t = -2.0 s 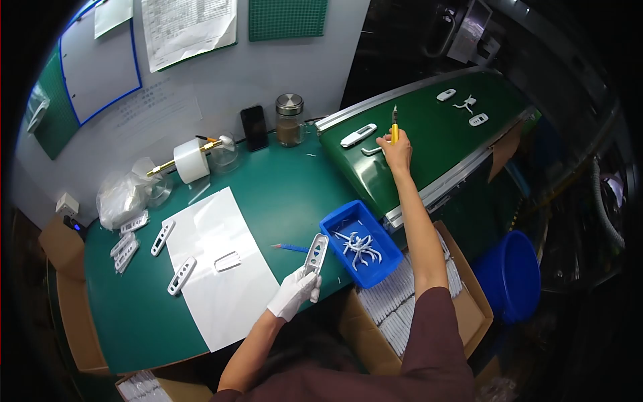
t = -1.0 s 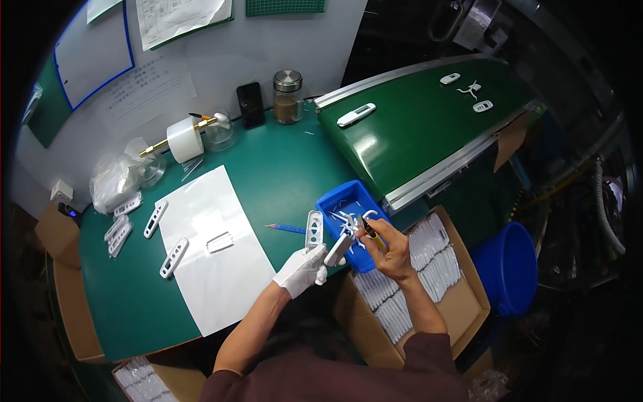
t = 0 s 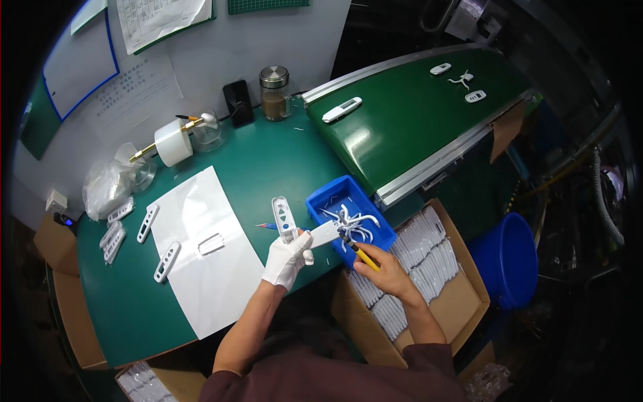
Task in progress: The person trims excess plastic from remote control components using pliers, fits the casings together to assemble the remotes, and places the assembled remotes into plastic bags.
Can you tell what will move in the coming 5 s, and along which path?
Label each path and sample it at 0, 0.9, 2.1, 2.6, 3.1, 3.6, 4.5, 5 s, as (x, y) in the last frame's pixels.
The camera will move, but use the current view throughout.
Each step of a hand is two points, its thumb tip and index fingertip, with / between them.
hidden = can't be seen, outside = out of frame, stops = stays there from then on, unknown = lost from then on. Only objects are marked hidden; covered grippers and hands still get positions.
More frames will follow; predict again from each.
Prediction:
yellow-handled cutting pliers: (362, 254) (366, 250) (293, 265) (236, 251) (199, 209) (208, 202) (233, 248) (230, 251)
white remote front casing with button holes: (283, 219) (297, 217) (261, 300) (225, 300) (188, 275) (218, 247) (255, 296) (254, 293)
small white battery cover: (211, 244) (211, 244) (211, 244) (211, 244) (211, 244) (206, 238) (239, 285) (238, 285)
small white battery cover: (323, 234) (335, 235) (278, 288) (233, 277) (199, 229) (202, 222) (226, 265) (226, 268)
left hand: (307, 232)/(305, 233) (321, 232)/(317, 235) (263, 297)/(264, 290) (222, 296)/(216, 285) (196, 279)/(198, 271) (203, 255)/(207, 247) (234, 298)/(234, 296) (235, 299)/(236, 293)
right hand: (355, 265)/(355, 247) (363, 260)/(356, 252) (288, 288)/(288, 269) (242, 280)/(237, 260) (207, 232)/(201, 212) (210, 229)/(209, 209) (237, 271)/(230, 246) (234, 270)/(230, 247)

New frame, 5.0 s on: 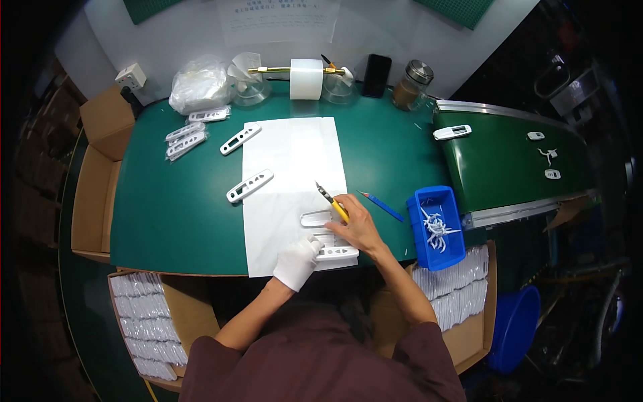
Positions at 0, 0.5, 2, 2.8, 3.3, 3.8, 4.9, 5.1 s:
yellow-handled cutting pliers: (335, 204) (384, 202) (425, 155) (434, 234) (414, 242) (423, 242) (382, 233) (383, 230)
white remote front casing with button holes: (336, 253) (314, 232) (254, 222) stops
white remote back casing: (452, 132) (452, 132) (403, 164) (420, 211) (439, 220) (452, 222) (393, 215) (381, 239)
left hand: (314, 252)/(319, 246) (315, 243)/(301, 233) (260, 232)/(243, 213) (400, 231)/(399, 221) (411, 234)/(412, 224) (424, 231)/(423, 221) (339, 228)/(352, 208) (329, 246)/(345, 227)
right hand: (329, 224)/(336, 201) (372, 211)/(374, 203) (407, 170)/(414, 148) (431, 238)/(443, 221) (423, 252)/(434, 231) (434, 251)/(440, 236) (387, 238)/(397, 221) (385, 232)/(379, 224)

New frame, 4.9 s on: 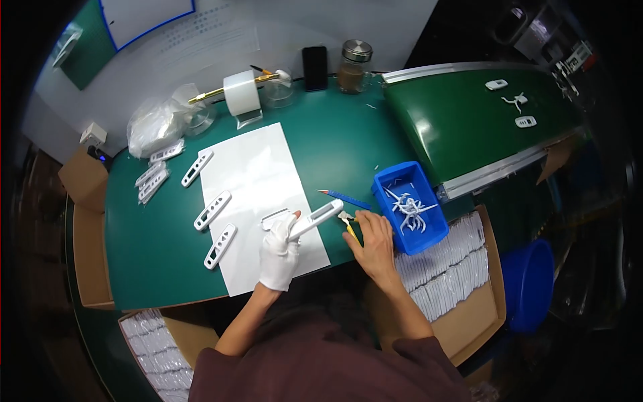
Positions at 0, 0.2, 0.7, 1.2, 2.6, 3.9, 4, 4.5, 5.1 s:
yellow-handled cutting pliers: (351, 227) (316, 241) stops
white remote back casing: (316, 217) (301, 246) (285, 259) (271, 271) (232, 221) (232, 221) (232, 221) (248, 220) (264, 214)
small white battery cover: (284, 241) (284, 241) (284, 241) (284, 241) (283, 243) (282, 260) stops
small white battery cover: (275, 218) (275, 218) (275, 218) (275, 218) (275, 218) (274, 237) stops
blue craft knife: (345, 198) (345, 198) (345, 198) (345, 198) (336, 194) (277, 245) (278, 246) (306, 218) (317, 214)
left hand: (294, 235)/(299, 212) (289, 254)/(297, 233) (301, 272)/(290, 241) (292, 275)/(291, 256) (273, 255)/(270, 252) (276, 259)/(266, 241) (276, 259)/(266, 242) (267, 233)/(258, 218) (270, 235)/(260, 217)
right hand: (350, 233)/(358, 213) (342, 229)/(337, 220) (341, 241)/(335, 239) (334, 260)/(326, 259) (346, 198)/(344, 187) (286, 249)/(281, 248) (296, 244)/(292, 244) (313, 219)/(311, 218) (321, 209)/(318, 209)

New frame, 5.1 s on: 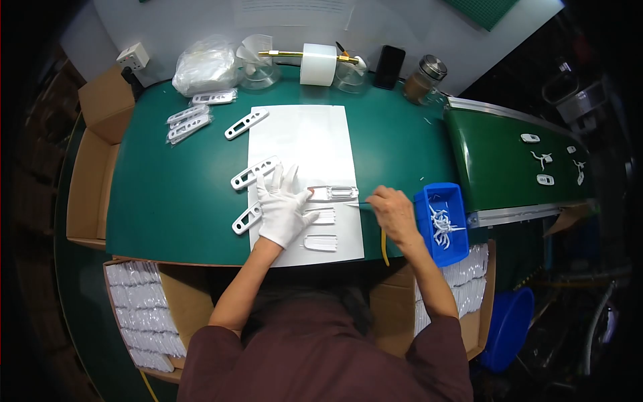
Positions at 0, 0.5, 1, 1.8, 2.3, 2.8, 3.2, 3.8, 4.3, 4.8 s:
small white battery cover: (320, 242) (320, 242) (317, 267) (286, 247) (292, 248) (280, 246) (154, 220) (150, 240) stops
small white battery cover: (323, 216) (323, 216) (323, 216) (315, 229) (302, 256) (283, 243) (156, 217) (150, 238) stops
blue craft knife: (366, 206) (402, 198) stops
left hand: (317, 215)/(311, 193) (315, 215)/(310, 195) (313, 218)/(307, 195) (282, 232)/(283, 219) (314, 252)/(290, 220) (292, 244)/(277, 221) (146, 210)/(142, 209) (145, 236)/(139, 238) (155, 234)/(139, 231) (255, 232)/(239, 213)
right hand: (374, 203)/(370, 202) (344, 245)/(344, 236) (329, 276)/(328, 272) (327, 240)/(322, 235) (311, 265)/(307, 257) (300, 270)/(295, 264) (298, 273)/(293, 267) (299, 272)/(293, 268) (344, 204)/(342, 190) (284, 172)/(278, 153)

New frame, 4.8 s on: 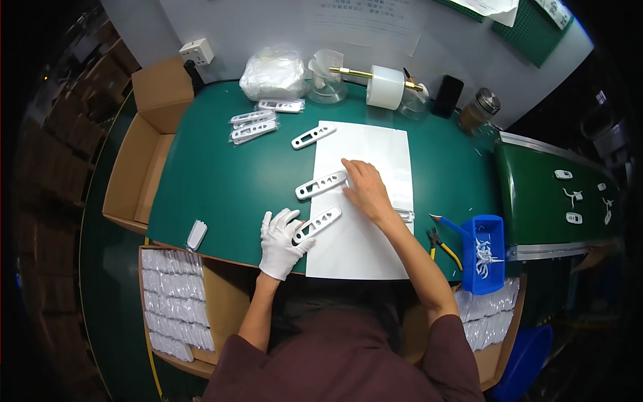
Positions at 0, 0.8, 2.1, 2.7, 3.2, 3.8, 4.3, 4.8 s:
white remote front casing with button holes: (316, 225) (318, 230) (323, 224) (324, 225) (323, 227) (324, 238) (307, 237) (305, 246)
white remote front casing with button holes: (321, 185) (317, 207) (320, 207) (320, 206) (323, 205) (327, 220) (312, 218) (308, 228)
small clear plastic bag: hidden hidden (273, 68) (241, 125) (249, 220) (257, 220) stops
left hand: (314, 242)/(301, 221) (313, 242)/(303, 223) (272, 74)/(269, 72) (234, 127)/(242, 128) (264, 229)/(261, 222) (284, 226)/(276, 220) (279, 226)/(274, 225) (281, 231)/(277, 229)
right hand: (349, 189)/(346, 170) (335, 214)/(337, 200) (338, 216)/(342, 199) (339, 216)/(343, 199) (340, 215)/(344, 199) (346, 234)/(348, 217) (329, 236)/(333, 220) (330, 240)/(332, 224)

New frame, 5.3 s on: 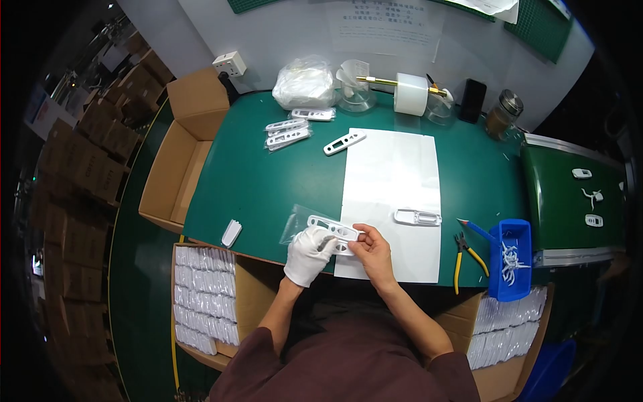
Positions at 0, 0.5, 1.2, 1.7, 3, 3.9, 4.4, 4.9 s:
white remote front casing with button holes: (334, 246) (334, 246) (334, 252) (343, 251) (294, 143) (301, 146) stops
white remote front casing with button holes: (335, 228) (335, 229) (328, 234) (338, 236) (293, 137) (299, 140) stops
small clear plastic bag: (305, 226) (327, 234) (329, 241) (342, 242) (293, 140) (299, 143) stops
white battery cover with attached sprue: (592, 196) (592, 196) (592, 196) (592, 196) (592, 196) (586, 197) (561, 207) (445, 289)
left hand: (335, 240)/(333, 238) (332, 242)/(321, 227) (325, 244)/(333, 236) (321, 240)/(335, 236) (278, 147)/(267, 142) (296, 197)/(290, 187) (318, 210)/(317, 204) (420, 274)/(423, 266)
right hand: (351, 244)/(353, 226) (354, 241)/(353, 229) (357, 238)/(367, 211) (362, 239)/(371, 209) (374, 232)/(372, 226) (575, 195)/(585, 190) (568, 196)/(571, 192) (451, 278)/(453, 271)

